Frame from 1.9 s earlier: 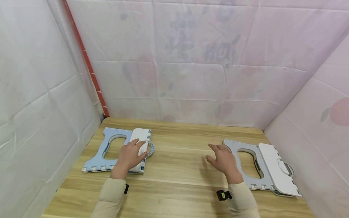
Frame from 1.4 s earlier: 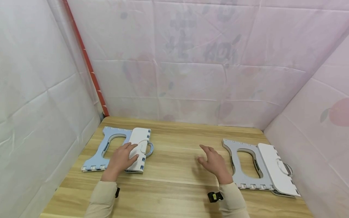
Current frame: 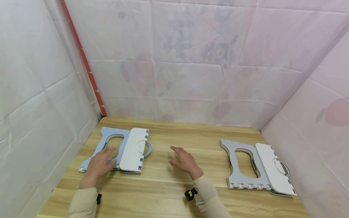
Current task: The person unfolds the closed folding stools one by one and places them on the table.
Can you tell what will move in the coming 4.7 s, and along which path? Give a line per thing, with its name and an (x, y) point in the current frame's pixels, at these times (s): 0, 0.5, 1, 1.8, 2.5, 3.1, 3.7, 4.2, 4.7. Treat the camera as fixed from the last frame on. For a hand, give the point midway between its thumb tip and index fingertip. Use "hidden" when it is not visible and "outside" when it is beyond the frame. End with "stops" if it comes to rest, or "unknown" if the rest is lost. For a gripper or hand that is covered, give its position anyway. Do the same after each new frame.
blue and white folding stool: (118, 149) (118, 149) (118, 149) (118, 149) (119, 150) (120, 150) (120, 149) (121, 147) (126, 146)
left hand: (118, 156) (112, 157) (108, 160) (98, 165) (93, 166) (93, 165) (93, 166) (96, 165) (102, 165)
right hand: (175, 155) (168, 155) (161, 157) (154, 154) (151, 156) (150, 157) (148, 159) (150, 152) (154, 151)

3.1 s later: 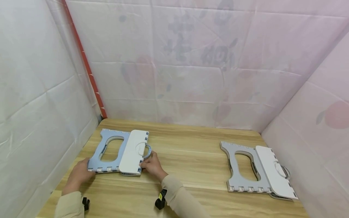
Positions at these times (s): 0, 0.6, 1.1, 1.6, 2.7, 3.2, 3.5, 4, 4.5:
blue and white folding stool: (119, 151) (120, 151) (121, 149) (126, 148) (134, 146) (136, 146) (138, 145) (141, 143) (144, 142)
left hand: (92, 167) (92, 167) (96, 167) (101, 166) (112, 166) (115, 167) (119, 166) (123, 166) (127, 164)
right hand: (150, 159) (147, 161) (150, 154) (154, 152) (162, 150) (165, 150) (167, 147) (169, 143) (172, 140)

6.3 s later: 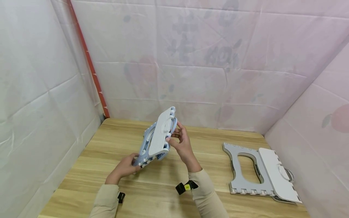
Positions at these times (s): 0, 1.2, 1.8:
left hand: (144, 164) (148, 164) (157, 166)
right hand: (177, 131) (175, 127) (171, 127)

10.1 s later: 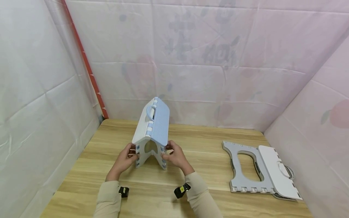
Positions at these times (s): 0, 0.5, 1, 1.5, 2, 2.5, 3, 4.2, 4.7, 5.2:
left hand: (142, 153) (141, 152) (140, 152) (139, 152) (140, 152) (139, 148) (139, 142) (147, 137) stops
right hand: (167, 152) (168, 152) (169, 151) (169, 151) (169, 151) (170, 142) (168, 138) (160, 136) stops

